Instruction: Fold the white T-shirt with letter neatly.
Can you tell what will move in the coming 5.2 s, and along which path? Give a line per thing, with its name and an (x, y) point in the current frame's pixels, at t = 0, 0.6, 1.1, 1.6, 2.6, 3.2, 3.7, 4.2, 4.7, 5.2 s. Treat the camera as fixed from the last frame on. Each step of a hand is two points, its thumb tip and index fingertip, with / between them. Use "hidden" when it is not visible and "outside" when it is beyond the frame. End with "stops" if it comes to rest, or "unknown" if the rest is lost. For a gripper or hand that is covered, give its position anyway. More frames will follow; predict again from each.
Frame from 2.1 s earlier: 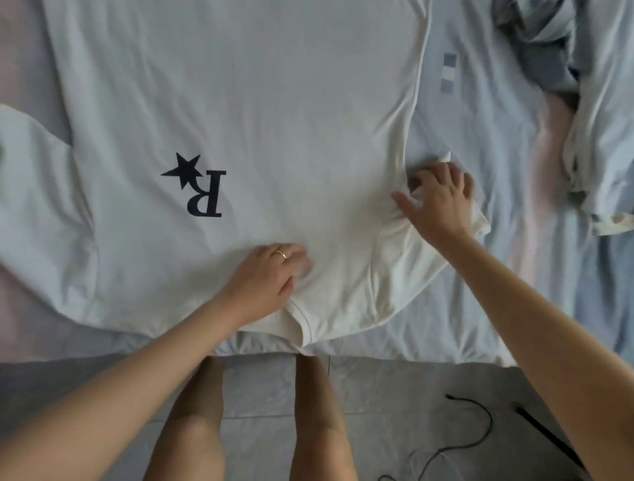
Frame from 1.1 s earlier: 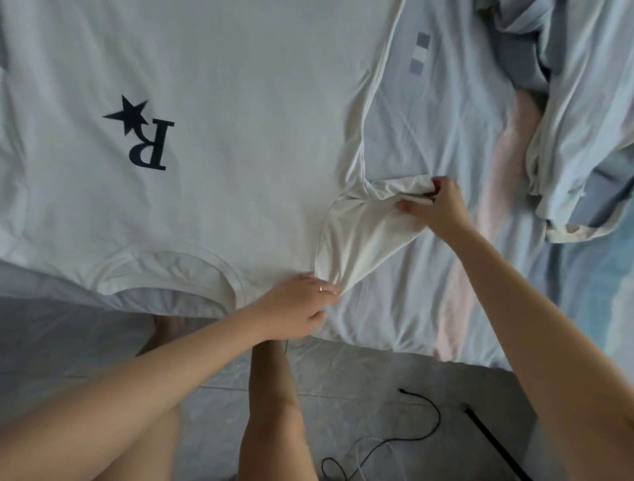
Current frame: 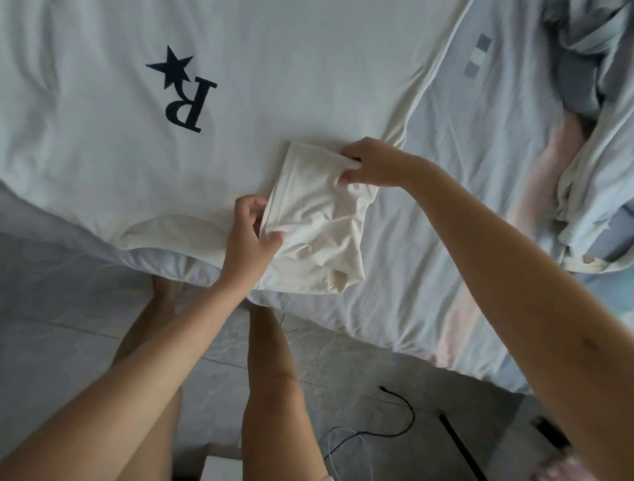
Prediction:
white T-shirt with R and star logo: (238, 104) (245, 102) (243, 100) (241, 106) (241, 106) (243, 102) (255, 88) (253, 84) (249, 74) (248, 81)
left hand: (281, 233)/(267, 206) (262, 217)/(244, 204) (240, 185)/(229, 180) (268, 204)/(252, 210) (278, 195)/(243, 167) (294, 196)/(293, 154) (308, 175)/(327, 135) (281, 198)/(312, 170) (299, 174)/(333, 141) (262, 186)/(297, 164)
right hand: (340, 179)/(341, 162) (314, 148)/(331, 133) (320, 110)/(314, 97) (328, 87)/(343, 92) (324, 126)/(321, 87) (311, 164)/(305, 128) (337, 177)/(349, 142) (288, 241)/(315, 209) (331, 199)/(355, 172) (291, 240)/(303, 212)

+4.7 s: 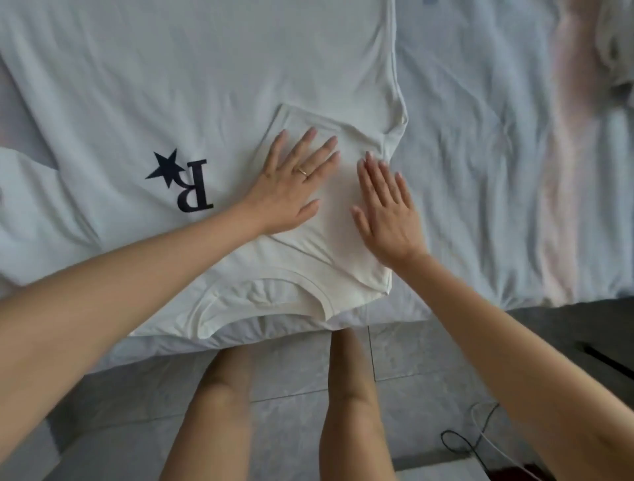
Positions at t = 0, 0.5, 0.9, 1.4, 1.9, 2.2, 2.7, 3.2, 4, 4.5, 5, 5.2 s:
white T-shirt with R and star logo: (228, 134) (230, 140) (225, 145) (213, 128) (104, 129) (83, 136) (187, 124) (225, 142) (225, 135) (208, 128) (219, 121) (220, 123)
left hand: (315, 194)/(329, 147) (288, 223)/(308, 186) (226, 245)/(245, 203) (31, 240)/(5, 254) outside outside (97, 253)/(101, 220) (140, 161)/(140, 157) (139, 167)/(163, 151) (141, 156)/(133, 143) (154, 143)/(139, 137) (155, 139)/(130, 130)
right hand: (356, 201)/(365, 164) (339, 258)/(337, 226) (354, 286)/(362, 248) (152, 253)/(126, 217) (77, 246)/(75, 201) (42, 239)/(70, 205) (214, 225)/(220, 228) (239, 249)/(234, 239) (220, 241)/(238, 237) (219, 234)/(215, 229) (232, 202)/(231, 210) (238, 200)/(238, 198)

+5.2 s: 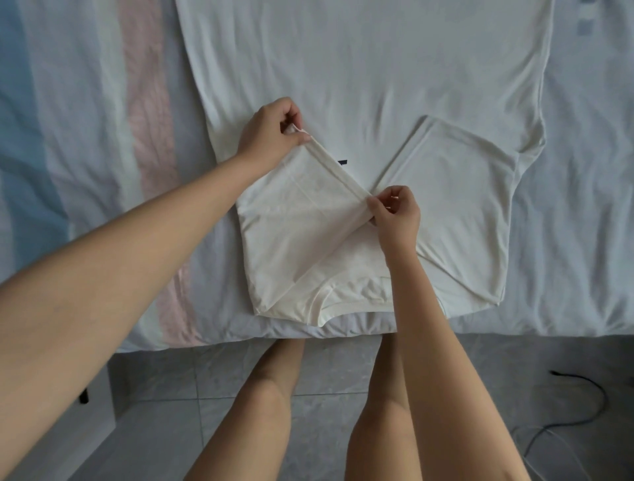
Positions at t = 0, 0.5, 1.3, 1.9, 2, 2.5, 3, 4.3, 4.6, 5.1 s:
white T-shirt with R and star logo: (376, 129) (377, 142) (373, 157) (373, 170) (372, 175) (369, 234) (365, 209) (360, 165) (361, 163) (359, 157)
left hand: (312, 138)/(298, 128) (293, 189)/(298, 148) (249, 325)/(278, 285) (273, 302)/(293, 292) (274, 305)/(289, 301) (272, 374)/(270, 378) (223, 256)/(247, 259) (219, 71)/(207, 64) (217, 73)/(199, 63) (282, 117)/(273, 74)
right hand: (372, 201)/(380, 200) (309, 227)/(311, 187) (402, 337)/(394, 288) (486, 293)/(445, 261) (486, 288)/(445, 266) (501, 355)/(470, 382) (530, 280)/(510, 274) (484, 45)/(486, 39) (480, 50)/(495, 35) (379, 100)/(387, 51)

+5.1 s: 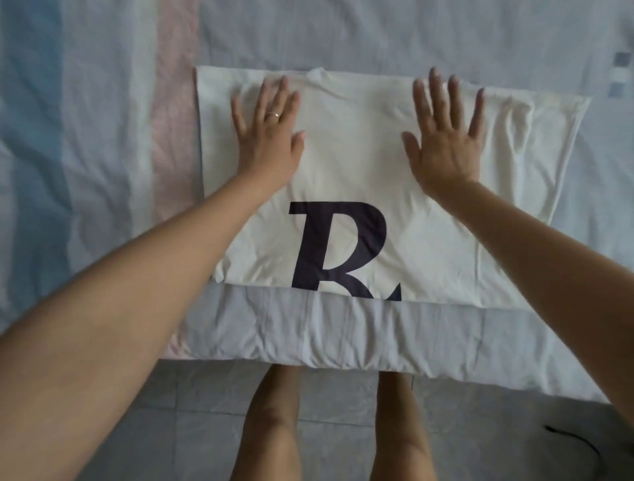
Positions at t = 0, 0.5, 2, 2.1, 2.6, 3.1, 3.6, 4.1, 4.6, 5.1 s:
white T-shirt with R and star logo: (376, 188) (367, 186) (364, 196) (353, 197) (277, 188) (280, 180) (271, 192) outside (256, 220) (259, 222)
left hand: (303, 140)/(301, 97) (227, 274)/(205, 249) (212, 275)/(190, 278) (204, 283)/(188, 276) (203, 259)/(218, 283) (180, 273)/(182, 302) (81, 106)/(117, 106) outside (161, 309)/(170, 320) (177, 302)/(180, 306)
right hand: (404, 135)/(418, 89) (508, 294)/(536, 280) (522, 289)/(521, 296) (492, 254)/(478, 270) (217, 278)/(217, 270) (348, 293)/(348, 249) (411, 176)/(382, 127) (427, 40)/outside (305, 336)/(318, 322) (187, 129)/(205, 107)

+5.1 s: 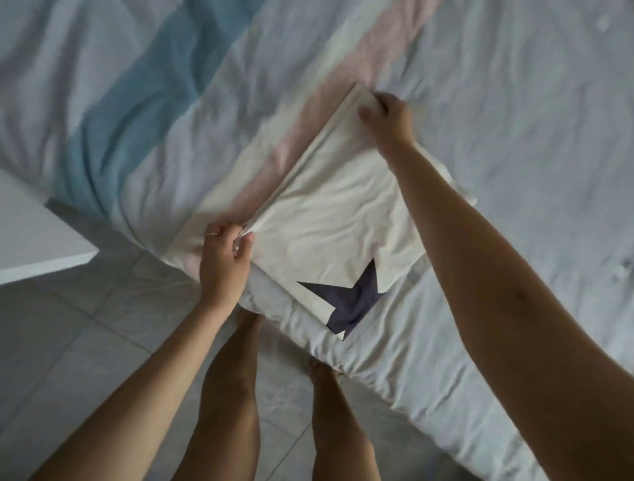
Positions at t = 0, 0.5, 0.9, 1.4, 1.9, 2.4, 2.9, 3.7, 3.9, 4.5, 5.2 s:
white T-shirt with R and star logo: (352, 213) (344, 209) (356, 209) (356, 209) (356, 209) (355, 213) (357, 209) (361, 212) (369, 215) outside (325, 70)
left hand: (249, 235)/(244, 239) (239, 229)/(237, 247) (294, 228)/(296, 190) (340, 194)/(348, 159) (353, 148)/(364, 110) (348, 103)/(350, 81) (321, 290)/(346, 259) (268, 233)/(253, 219) (295, 215)/(289, 204) outside (193, 48)/(188, 46)
right hand: (359, 108)/(374, 99) (364, 90)/(365, 85) (313, 187)/(301, 155) (365, 221)/(364, 186) (415, 205)/(424, 174) (458, 200)/(461, 204) (405, 218)/(424, 192) (351, 308)/(363, 309) (384, 286)/(385, 274) outside (321, 171)/(319, 186)

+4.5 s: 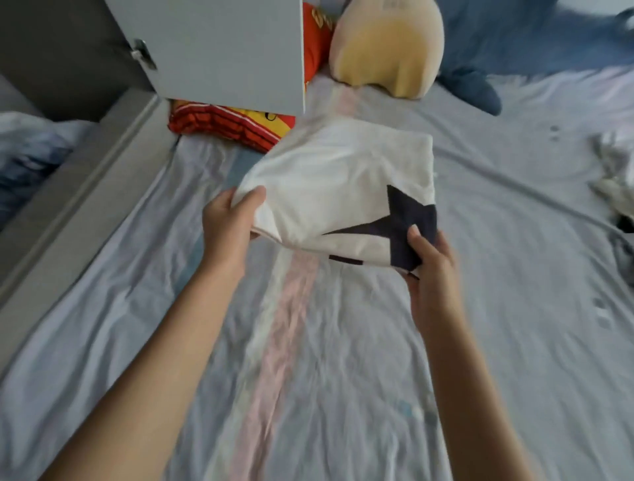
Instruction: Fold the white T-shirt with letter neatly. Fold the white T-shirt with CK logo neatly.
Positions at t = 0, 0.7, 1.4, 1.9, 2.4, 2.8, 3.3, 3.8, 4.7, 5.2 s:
white T-shirt with R and star logo: (345, 196) (276, 293) (275, 302) stops
left hand: (263, 198)/(259, 205) (184, 327)/(181, 327) (221, 329)/(208, 301) (222, 331)/(204, 302) (222, 327)/(207, 302) (303, 400)/(298, 364) (462, 471)/(441, 393) outside/(610, 371) outside unknown
right hand: (401, 235)/(397, 224) (300, 365)/(304, 378) (248, 249)/(244, 228) (280, 242)/(278, 220) (311, 260)/(317, 234) (324, 317)/(323, 284) (555, 438)/(528, 410) outside outside unknown

